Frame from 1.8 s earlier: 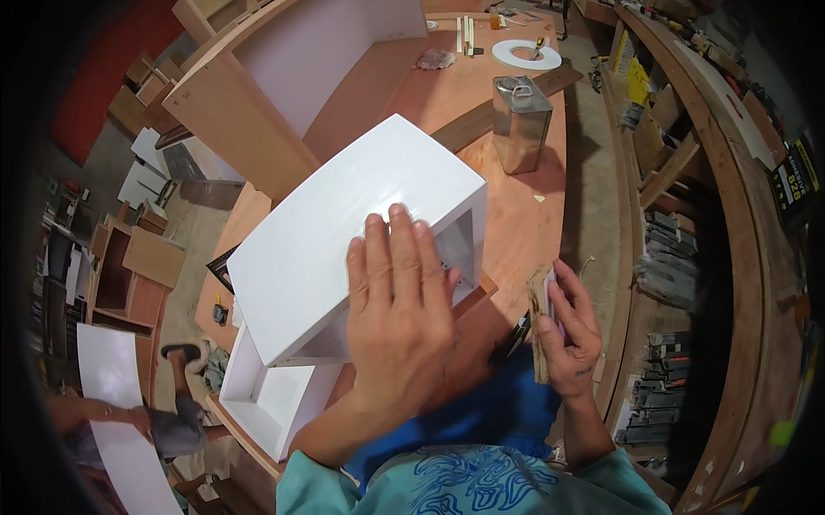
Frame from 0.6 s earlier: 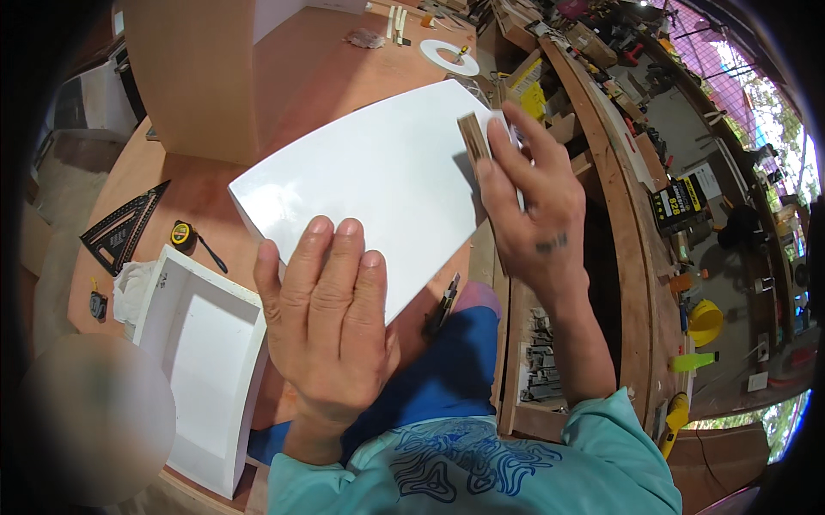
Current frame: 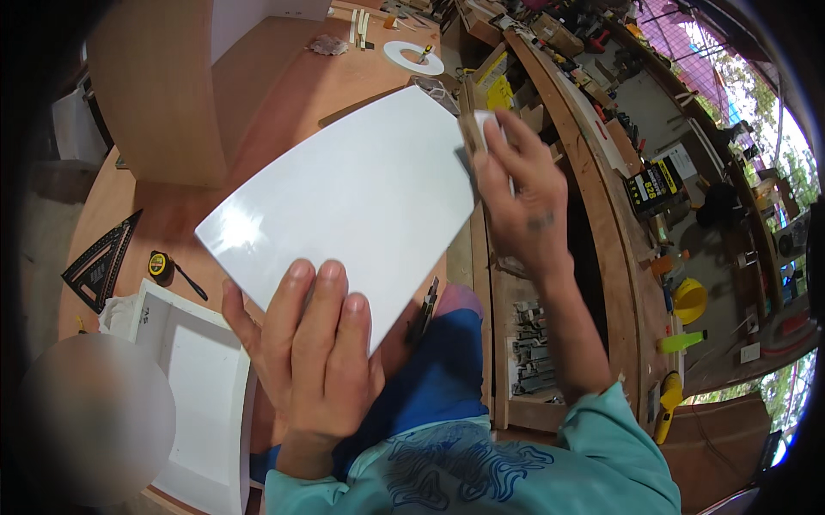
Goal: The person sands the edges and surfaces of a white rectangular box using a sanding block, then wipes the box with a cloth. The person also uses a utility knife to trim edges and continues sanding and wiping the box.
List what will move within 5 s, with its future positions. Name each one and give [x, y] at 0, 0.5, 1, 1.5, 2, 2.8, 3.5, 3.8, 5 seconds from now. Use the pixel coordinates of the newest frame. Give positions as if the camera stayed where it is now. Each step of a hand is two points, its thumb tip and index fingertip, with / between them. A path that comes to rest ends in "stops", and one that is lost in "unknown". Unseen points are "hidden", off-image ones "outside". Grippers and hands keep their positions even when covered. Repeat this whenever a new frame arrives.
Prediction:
wooden sanding block with white top: [480, 135] [432, 171] [411, 216] [411, 229] [461, 168] [488, 136] [483, 207] [431, 270] hidden
left hand: [375, 322]/[351, 304] [324, 331]/[326, 304] [290, 317]/[294, 297] [261, 323]/[270, 291] [279, 321]/[293, 290] [303, 326]/[307, 295] [269, 327]/[271, 286] [317, 325]/[296, 264] [384, 231]/[421, 136]
right hand: [479, 172]/[481, 129] [435, 210]/[435, 156] [397, 268]/[398, 209] [409, 258]/[406, 207] [462, 188]/[459, 154] [475, 175]/[475, 130] [489, 190]/[488, 178] [446, 255]/[440, 249] unknown

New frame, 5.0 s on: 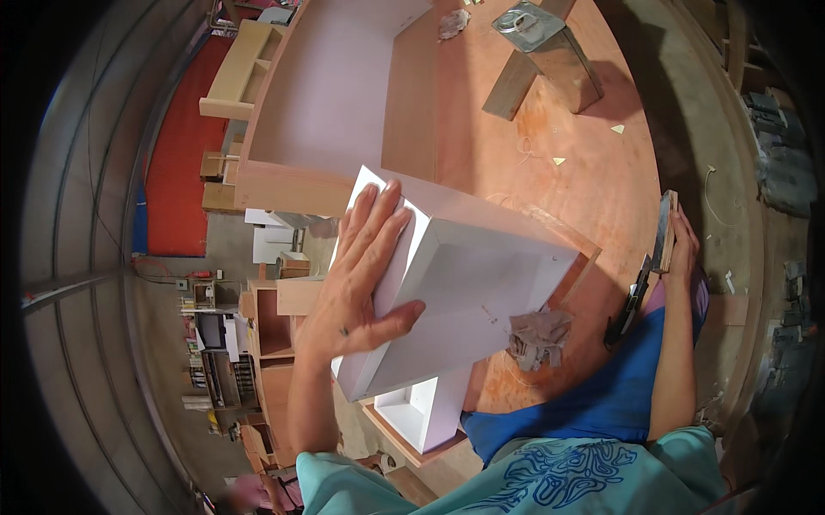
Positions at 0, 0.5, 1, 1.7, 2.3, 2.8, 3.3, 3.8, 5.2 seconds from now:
wooden sanding block with white top: hidden [668, 232] [672, 226] [675, 224] [652, 232] [480, 188] [423, 254] [406, 230] [362, 308]
left hand: [418, 302]/[408, 203] [442, 216]/[446, 220] [323, 221]/[345, 214] [424, 360]/[376, 337] [438, 333]/[405, 296] [404, 351]/[357, 345] [415, 361]/[365, 357] [418, 352]/[355, 351] [415, 345]/[340, 336]

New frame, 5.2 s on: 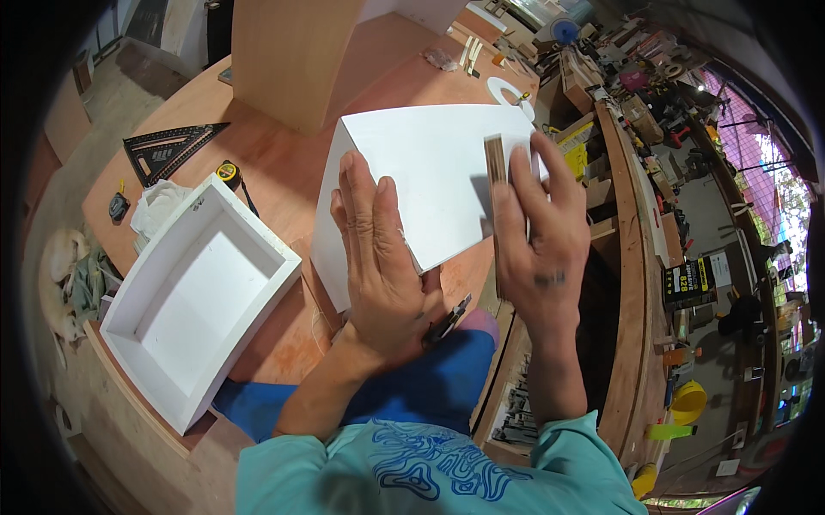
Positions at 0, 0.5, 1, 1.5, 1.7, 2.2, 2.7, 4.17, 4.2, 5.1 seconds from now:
wooden sanding block with white top: [511, 187] [499, 197] [423, 261] [445, 234] [500, 198] [545, 184] [514, 186] [576, 137] [582, 143] [563, 147]
left hand: [443, 250]/[386, 171] [453, 253]/[383, 174] [434, 251]/[371, 182] [409, 237]/[374, 189] [414, 254]/[378, 194] [361, 236]/[381, 204] [372, 245]/[383, 204] [427, 306]/[363, 196] [424, 299]/[362, 196] [392, 251]/[406, 210]
right hand: [499, 207]/[511, 161] [494, 221]/[502, 172] [430, 285]/[445, 225] [432, 272]/[457, 212] [475, 237]/[495, 193] [518, 211]/[537, 177] [494, 216]/[513, 179] [560, 147]/[575, 127] [559, 158]/[575, 137] [556, 167]/[569, 146]

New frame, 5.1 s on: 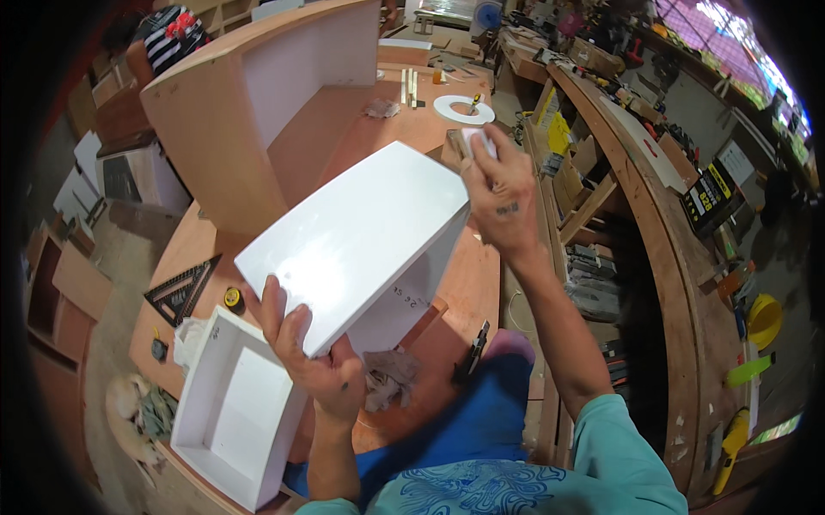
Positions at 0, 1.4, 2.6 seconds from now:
wooden sanding block with white top: [469, 149] [349, 244] [393, 298]
left hand: [333, 332]/[307, 304] [365, 304]/[309, 288] [367, 349]/[292, 297]
right hand: [473, 173]/[475, 144] [358, 274]/[339, 229] [413, 321]/[393, 275]

